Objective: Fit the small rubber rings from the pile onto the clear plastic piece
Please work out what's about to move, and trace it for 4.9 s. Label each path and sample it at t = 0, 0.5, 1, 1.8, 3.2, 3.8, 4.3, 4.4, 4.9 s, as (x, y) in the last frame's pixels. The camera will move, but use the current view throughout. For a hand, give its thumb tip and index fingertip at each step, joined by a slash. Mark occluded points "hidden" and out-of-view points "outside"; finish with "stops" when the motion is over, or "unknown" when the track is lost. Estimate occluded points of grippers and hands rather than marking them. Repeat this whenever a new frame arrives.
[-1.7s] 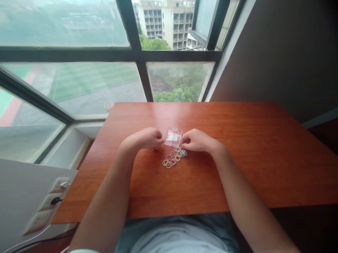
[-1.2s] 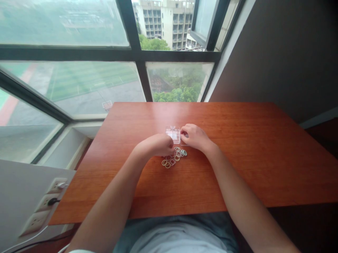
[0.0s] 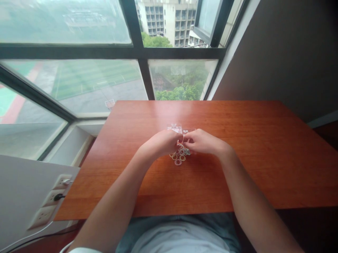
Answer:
small white rubber ring: (181, 140) (165, 124) (170, 128) hidden hidden hidden hidden hidden hidden
small pale rubber ring: hidden hidden hidden (183, 145) (181, 127) (166, 118) (169, 121) (169, 121) hidden
left hand: (176, 145)/(179, 147) (167, 125)/(168, 125) (169, 130)/(170, 129) (173, 133)/(175, 132) (177, 129)/(180, 131) (163, 120)/(164, 121) (166, 122)/(167, 120) (166, 122)/(168, 121) (167, 123)/(169, 123)
right hand: (187, 145)/(186, 150) (180, 162)/(179, 165) (178, 150)/(174, 152) (187, 147)/(185, 149) (183, 128)/(183, 129) (186, 128)/(185, 128) (185, 129)/(184, 129) (183, 131)/(182, 132) (186, 144)/(180, 145)

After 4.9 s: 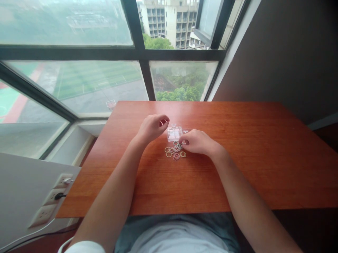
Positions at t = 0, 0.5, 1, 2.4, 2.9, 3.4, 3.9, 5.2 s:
small pale rubber ring: hidden hidden (184, 143) (183, 127) (179, 125) (171, 123) hidden hidden
left hand: (167, 124)/(169, 124) (167, 126)/(168, 126) (169, 129)/(171, 129) (183, 128)/(181, 129) (176, 126)/(176, 127) (169, 122)/(169, 122) (166, 128)/(166, 127) (169, 125)/(171, 124)
right hand: (185, 144)/(179, 145) (185, 143)/(181, 145) (189, 143)/(187, 144) (184, 127)/(186, 128) (184, 128)/(185, 128) (184, 129)/(183, 130) (184, 130)/(184, 130) (183, 139)/(180, 140)

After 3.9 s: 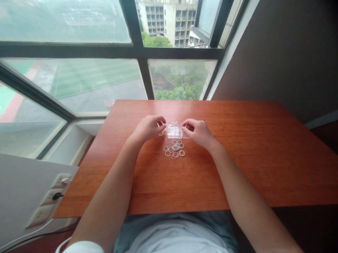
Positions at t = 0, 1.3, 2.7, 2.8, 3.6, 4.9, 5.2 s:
small green rubber ring: hidden hidden hidden hidden (180, 127) (171, 128) (171, 128)
left hand: (165, 127)/(165, 126) (168, 124)/(169, 123) (171, 126)/(173, 126) (171, 126)/(173, 125) (177, 130)/(179, 130) (166, 121)/(168, 120) (166, 121)/(168, 121)
right hand: (183, 129)/(183, 129) (182, 138)/(179, 139) (181, 130)/(180, 130) (181, 131)/(179, 130) (182, 130)/(180, 129) (183, 130)/(182, 131) (181, 141)/(176, 143)

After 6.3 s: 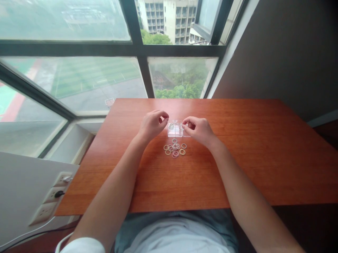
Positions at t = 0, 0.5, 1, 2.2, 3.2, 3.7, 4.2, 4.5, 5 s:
small pale rubber ring: (183, 126) (182, 124) (181, 125) (172, 122) hidden hidden hidden hidden hidden
small pale green rubber ring: (174, 141) (174, 141) (174, 141) (174, 141) (175, 141) (180, 125) stops
left hand: (167, 120)/(168, 119) (180, 127)/(181, 128) (178, 126)/(179, 127) (169, 120)/(170, 120) (169, 120)/(171, 120) (169, 121)/(172, 121) (175, 127)/(180, 125) (177, 127)/(180, 127) (178, 126)/(178, 128)
right hand: (184, 127)/(184, 127) (184, 125)/(184, 125) (184, 128)/(183, 126) (184, 128)/(183, 128) (180, 143)/(179, 145) (183, 128)/(181, 128) (182, 130)/(179, 129) (183, 128)/(181, 126) (185, 127)/(183, 126)

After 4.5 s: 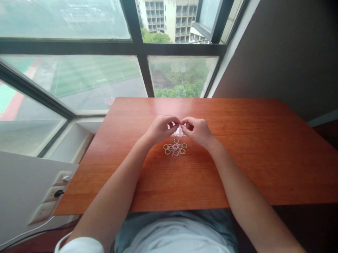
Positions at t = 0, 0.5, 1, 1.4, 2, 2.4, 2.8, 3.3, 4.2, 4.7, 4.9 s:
small pale green rubber ring: (180, 124) (180, 124) (172, 121) hidden hidden hidden hidden hidden hidden hidden hidden
small white rubber ring: (176, 141) (176, 141) (176, 141) (176, 141) (176, 141) (176, 141) (176, 141) (176, 140) (180, 123) stops
left hand: (177, 126)/(181, 127) (178, 126)/(178, 127) (169, 120)/(169, 120) (168, 120)/(169, 120) (168, 121)/(169, 121) (168, 121)/(170, 121) (168, 120)/(169, 121) (168, 121)/(170, 121) (172, 124)/(174, 124) (178, 127)/(181, 127) (178, 126)/(180, 126)
right hand: (183, 127)/(181, 126) (185, 126)/(183, 125) (184, 128)/(182, 127) (184, 129)/(181, 128) (183, 130)/(180, 130) (181, 135)/(178, 135) (182, 141)/(177, 142) (180, 141)/(179, 143) (180, 125)/(181, 126) stops

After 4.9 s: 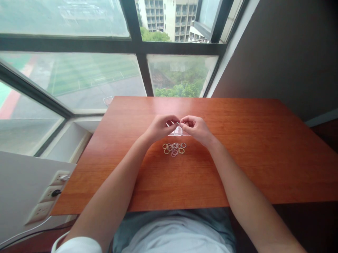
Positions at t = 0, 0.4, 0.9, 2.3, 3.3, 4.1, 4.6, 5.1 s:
small light green rubber ring: (183, 145) (183, 145) (183, 145) (183, 145) (181, 123) (178, 125) hidden hidden
left hand: (177, 125)/(179, 126) (177, 125)/(178, 125) (174, 123)/(174, 124) (166, 119)/(168, 119) (173, 123)/(174, 123) (174, 124)/(176, 125) (170, 122)/(172, 122) (170, 122)/(172, 122)
right hand: (179, 125)/(180, 126) (180, 126)/(180, 126) (181, 125)/(181, 126) (187, 143)/(186, 145) (183, 124)/(182, 124) (182, 126)/(181, 125) (183, 137)/(177, 133) (183, 138)/(180, 137)

